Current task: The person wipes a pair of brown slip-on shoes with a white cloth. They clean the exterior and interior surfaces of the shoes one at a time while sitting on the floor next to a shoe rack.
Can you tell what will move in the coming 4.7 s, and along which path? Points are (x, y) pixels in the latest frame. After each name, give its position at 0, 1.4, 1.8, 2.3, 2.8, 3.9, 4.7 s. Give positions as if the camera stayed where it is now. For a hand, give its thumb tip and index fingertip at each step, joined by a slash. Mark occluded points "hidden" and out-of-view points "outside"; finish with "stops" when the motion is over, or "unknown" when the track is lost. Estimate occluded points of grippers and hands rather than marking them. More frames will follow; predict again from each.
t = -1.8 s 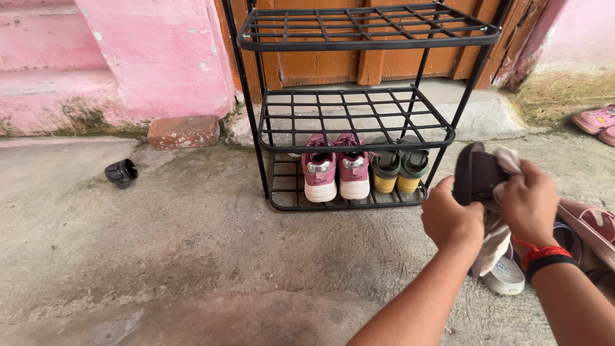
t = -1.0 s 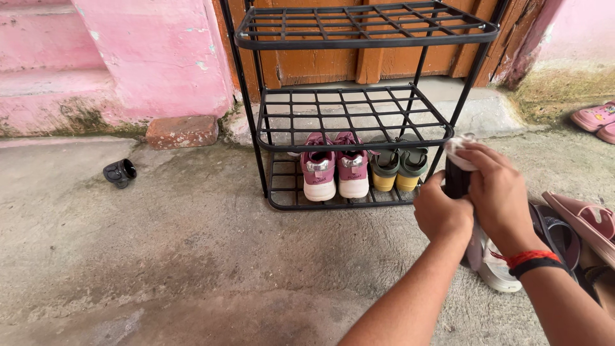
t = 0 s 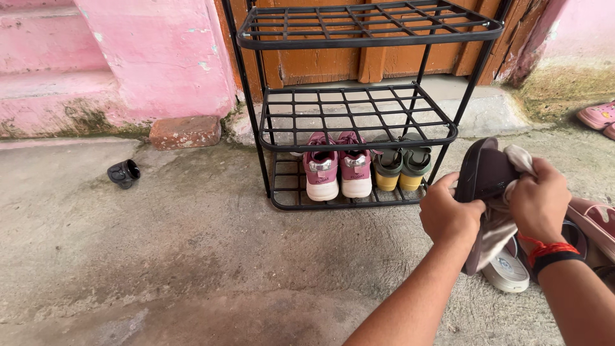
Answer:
dark brown slip-on sandal: (480, 192) (473, 196) (461, 192) (465, 216) (451, 198) (448, 196) (455, 199)
white cloth: (502, 211) (490, 218) (476, 184) (463, 163) (460, 172) (458, 181) (479, 180)
left hand: (480, 205)/(455, 177) (469, 209)/(448, 183) (467, 199)/(441, 177) (466, 195)/(441, 192) (434, 168)/(415, 165) (434, 172)/(418, 168) (448, 175)/(434, 174)
right hand: (529, 179)/(522, 161) (500, 182)/(502, 159) (488, 177)/(481, 150) (481, 159)/(467, 140) (482, 158)/(478, 150) (477, 151)/(470, 157) (498, 153)/(484, 144)

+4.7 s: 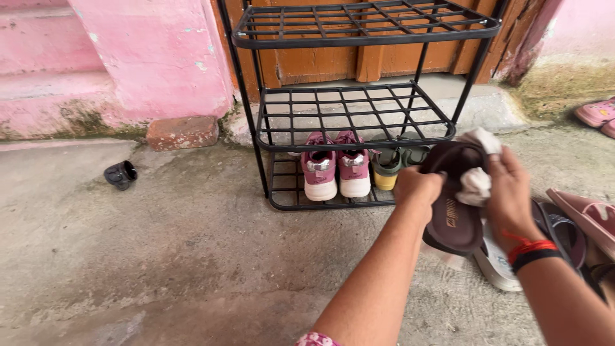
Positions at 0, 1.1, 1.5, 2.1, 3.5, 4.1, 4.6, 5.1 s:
dark brown slip-on sandal: (452, 200) (445, 214) (440, 219) (440, 232) (454, 194) (451, 193) stops
white cloth: (476, 181) (459, 200) (462, 219) (462, 235) (466, 221) (463, 222) (458, 228) (458, 234)
left hand: (445, 176)/(431, 175) (433, 194)/(421, 182) (432, 194)/(418, 181) (435, 193)/(423, 184) (447, 199)/(430, 168) (444, 199)/(423, 165) (442, 196)/(425, 165) (441, 189)/(422, 163)
right hand: (495, 155)/(481, 145) (470, 162)/(468, 157) (459, 168)/(456, 158) (451, 174)/(449, 163) (488, 175)/(491, 163) (488, 180)/(483, 163) (469, 190)/(456, 169) (463, 191)/(451, 170)

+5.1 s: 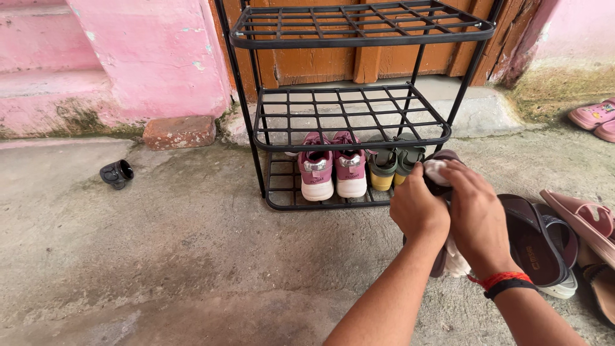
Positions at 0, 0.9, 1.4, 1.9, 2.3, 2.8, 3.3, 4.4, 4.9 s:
dark brown slip-on sandal: (444, 194) (452, 192) (423, 202) (426, 201) (459, 200) (457, 207) (457, 205) (455, 203) (449, 210)
white cloth: (454, 231) (463, 228) (464, 233) (463, 232) (477, 230) (511, 154) (482, 173) (461, 149) (487, 154)
left hand: (437, 187)/(418, 162) (435, 198)/(430, 158) (433, 194)/(437, 172) (433, 198)/(434, 166) (441, 199)/(439, 169) (438, 182)/(422, 179) (432, 189)/(421, 186) (462, 166)/(428, 183) (450, 175)/(462, 199)
right hand: (458, 188)/(446, 168) (481, 175)/(481, 163) (469, 173)/(451, 153) (479, 166)/(467, 152) (512, 161)/(516, 152) (522, 169)/(560, 112) (480, 151)/(479, 143) (476, 166)/(474, 146) (522, 158)/(520, 131)

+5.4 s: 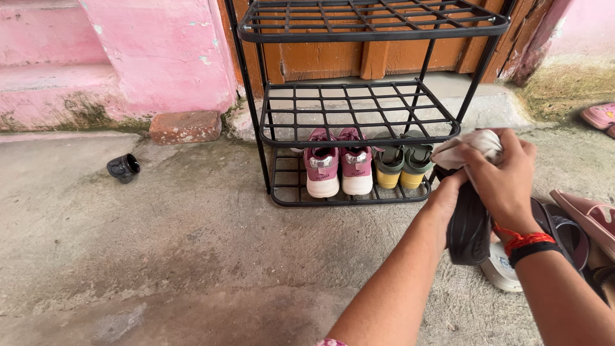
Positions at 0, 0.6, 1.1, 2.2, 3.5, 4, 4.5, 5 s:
dark brown slip-on sandal: (467, 213) (457, 210) (462, 210) (468, 213) (470, 207) (446, 186) (405, 200) (391, 218)
white cloth: (468, 150) (461, 152) (504, 160) (481, 151) (446, 265) stops
left hand: (472, 164)/(490, 185) (463, 163)/(483, 185) (483, 173)/(494, 208) (476, 179)/(452, 193) (486, 188)/(434, 194) (458, 176)/(406, 180) (413, 185)/(366, 190) (390, 203)/(356, 208)
right hand: (467, 149)/(485, 137) (469, 158)/(487, 150) (507, 160)/(499, 158) (489, 153)/(485, 152) (498, 183)/(494, 183) (469, 166)/(461, 185) (421, 176)/(406, 191) (403, 192)/(392, 207)

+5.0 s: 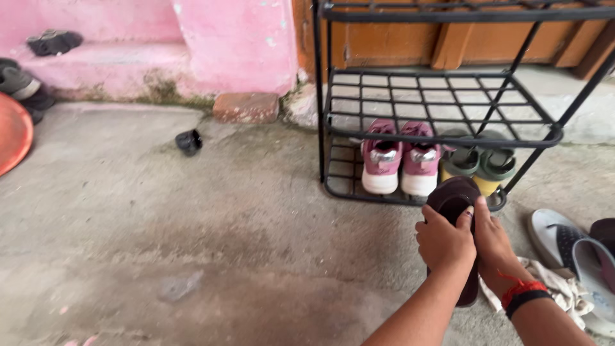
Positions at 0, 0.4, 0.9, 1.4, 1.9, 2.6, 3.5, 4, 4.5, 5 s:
dark brown slip-on sandal: (456, 226) (424, 237) (414, 260) (412, 265) stops
dark brown slip-on sandal: (604, 234) (604, 234) (604, 234) (604, 234) (604, 234) (604, 234) (604, 234) (604, 234) outside outside
left hand: (469, 212)/(424, 211) (426, 221)/(393, 223) (412, 236)/(381, 237) (417, 231)/(386, 228) (451, 223)/(438, 217) (520, 226)/(513, 229) outside/(606, 239) outside/(610, 233) outside outside/(611, 233)
right hand: (485, 201)/(466, 215) (435, 211)/(427, 223) (420, 229)/(414, 240) (424, 225)/(415, 236) (453, 223)/(448, 209) (523, 228)/(525, 213) outside outside outside (610, 263)/outside

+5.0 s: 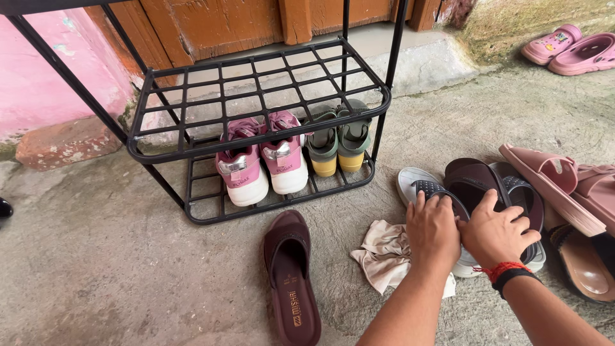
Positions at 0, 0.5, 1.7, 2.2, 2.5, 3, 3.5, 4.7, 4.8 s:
dark brown slip-on sandal: (480, 200) (473, 199) (466, 192) (420, 207) (389, 215) (353, 238) (346, 255) stops
white cloth: (390, 255) (390, 255) (390, 255) (390, 255) (390, 255) (390, 255) (390, 255) (379, 267) (374, 266)
left hand: (453, 213)/(445, 197) (459, 213)/(453, 195) (476, 204)/(459, 168) (432, 228)/(395, 196) (399, 234)/(360, 203) (355, 248)/(320, 230) (355, 273)/(323, 248) (354, 280)/(324, 248) (353, 273)/(325, 246)
right hand: (457, 219)/(495, 190) (467, 222)/(501, 205) (481, 207)/(512, 189) (441, 221)/(450, 212) (410, 223)/(397, 230) (386, 247)/(373, 236) (388, 277)/(374, 249) (373, 270)/(383, 261) (375, 254)/(382, 246)

